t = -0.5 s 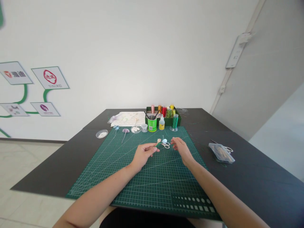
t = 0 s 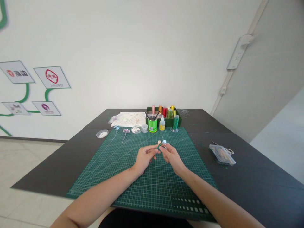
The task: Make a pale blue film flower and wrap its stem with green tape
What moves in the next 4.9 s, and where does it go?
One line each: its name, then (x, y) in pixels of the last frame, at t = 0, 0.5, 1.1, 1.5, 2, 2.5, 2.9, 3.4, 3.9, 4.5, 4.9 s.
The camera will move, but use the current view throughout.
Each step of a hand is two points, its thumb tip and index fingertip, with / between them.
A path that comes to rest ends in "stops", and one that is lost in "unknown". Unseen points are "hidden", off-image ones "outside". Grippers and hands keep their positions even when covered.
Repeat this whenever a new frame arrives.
left hand: (160, 150)/(160, 146) (158, 146)/(160, 149) (161, 152)/(164, 159) (161, 152)/(164, 156) (160, 150)/(163, 158) (160, 150)/(164, 158) (160, 150)/(164, 158) (160, 149)/(165, 156) stops
right hand: (158, 147)/(158, 148) (160, 146)/(162, 148) (160, 148)/(163, 152) (160, 148)/(162, 152) (160, 148)/(163, 152) (161, 147)/(163, 149) stops

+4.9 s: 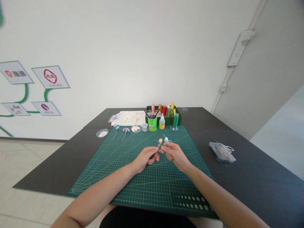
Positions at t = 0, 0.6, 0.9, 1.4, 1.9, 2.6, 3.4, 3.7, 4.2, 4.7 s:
pale blue film flower on a green stem: (161, 146) (160, 146) (161, 146) (167, 160) (168, 162) (168, 164) (169, 167) (169, 167) (156, 147) (148, 138)
small peach flower bud: (161, 141) (160, 141) (160, 141) (168, 156) (170, 160) (170, 162) (170, 165) (171, 164) (157, 144) (148, 133)
left hand: (159, 147)/(164, 153) (160, 147)/(163, 154) (160, 148)/(164, 155) (165, 160)/(166, 172) (165, 163)/(167, 176) (165, 164)/(167, 172) (167, 170)/(165, 177) (166, 169)/(170, 175) (156, 148)/(158, 154) (150, 138)/(152, 142)
right hand: (160, 146)/(161, 149) (160, 146)/(161, 150) (160, 146)/(161, 150) (161, 150)/(160, 151) (161, 148)/(161, 150) (163, 145)/(162, 147) (165, 143)/(164, 144) (165, 142)/(164, 144) (169, 139)/(167, 140) (169, 142)/(166, 140)

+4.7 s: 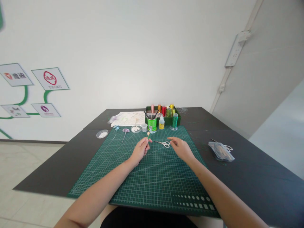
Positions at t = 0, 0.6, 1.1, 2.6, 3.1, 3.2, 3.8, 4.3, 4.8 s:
pale blue film flower on a green stem: (148, 138) (158, 146) (159, 146) (153, 141) (152, 140) (152, 140) (150, 139) (148, 138) (148, 138)
small peach flower bud: (148, 134) (158, 141) (160, 142) (152, 136) (155, 137) (154, 137) (152, 136) (147, 134) (149, 135)
left hand: (150, 138)/(152, 143) (159, 146)/(159, 153) (159, 147)/(158, 153) (154, 142)/(156, 147) (152, 141)/(154, 145) (152, 140)/(154, 145) (151, 140)/(151, 144) (150, 139)/(150, 143) (149, 138)/(150, 143)
right hand: (169, 142)/(166, 140) (157, 148)/(155, 147) (157, 147)/(159, 150) (160, 144)/(158, 146) (161, 144)/(159, 145) (161, 143)/(159, 145) (162, 142)/(160, 144) (163, 142)/(161, 144) (165, 140)/(163, 142)

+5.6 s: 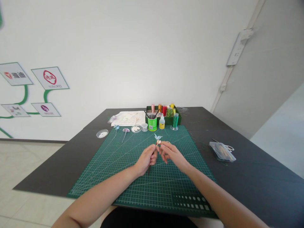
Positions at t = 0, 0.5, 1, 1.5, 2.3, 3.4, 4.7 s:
pale blue film flower on a green stem: (156, 144) (156, 143) (158, 147) (154, 143) (158, 145) (163, 145) (159, 143)
left hand: (157, 144)/(158, 152) (156, 144)/(157, 151) (159, 146)/(159, 154) (155, 143)/(155, 149) (159, 146)/(158, 153) (161, 148)/(164, 153) (155, 146)/(156, 148)
right hand: (160, 145)/(156, 147) (161, 144)/(161, 148) (161, 144)/(162, 147) (169, 141)/(169, 141) (159, 146)/(155, 151) (160, 146)/(161, 149) (158, 151)/(155, 154)

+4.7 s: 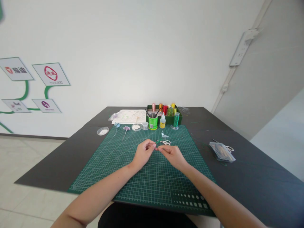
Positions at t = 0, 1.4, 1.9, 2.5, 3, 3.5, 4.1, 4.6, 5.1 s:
pale blue film flower on a green stem: (159, 141) (169, 161) (170, 160) (167, 150) (156, 137) (156, 139) (158, 141) (163, 154) (170, 165)
left hand: (156, 144)/(156, 147) (164, 161)/(166, 162) (165, 161)/(165, 161) (163, 154)/(160, 154) (154, 142)/(153, 140) (155, 142)/(154, 142) (157, 144)/(157, 144) (160, 157)/(162, 157) (166, 168)/(168, 167)
right hand: (159, 149)/(156, 152) (168, 139)/(165, 141) (170, 139)/(165, 141) (167, 141)/(164, 144) (163, 145)/(162, 149) (170, 138)/(170, 140) (160, 148)/(158, 150) (162, 147)/(160, 151) (163, 144)/(161, 146)

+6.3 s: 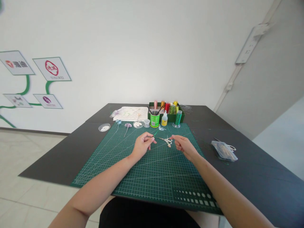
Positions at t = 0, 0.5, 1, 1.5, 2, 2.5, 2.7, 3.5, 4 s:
pale blue film flower on a green stem: (156, 134) (158, 137) (158, 137) (168, 160) (170, 164) (160, 136) (157, 133) (160, 136) (160, 139)
left hand: (155, 138)/(153, 139) (158, 140)/(156, 141) (157, 142)/(155, 142) (163, 162)/(164, 163) (165, 165)/(164, 166) (158, 141)/(157, 137) (155, 137)/(155, 136) (158, 140)/(158, 139) (157, 143)/(159, 141)
right hand: (172, 135)/(170, 140) (166, 139)/(165, 135) (160, 147)/(157, 148) (167, 140)/(163, 143) (166, 141)/(163, 143) (165, 143)/(163, 146) (166, 141)/(164, 144) (162, 143)/(158, 137) (161, 147)/(157, 149)

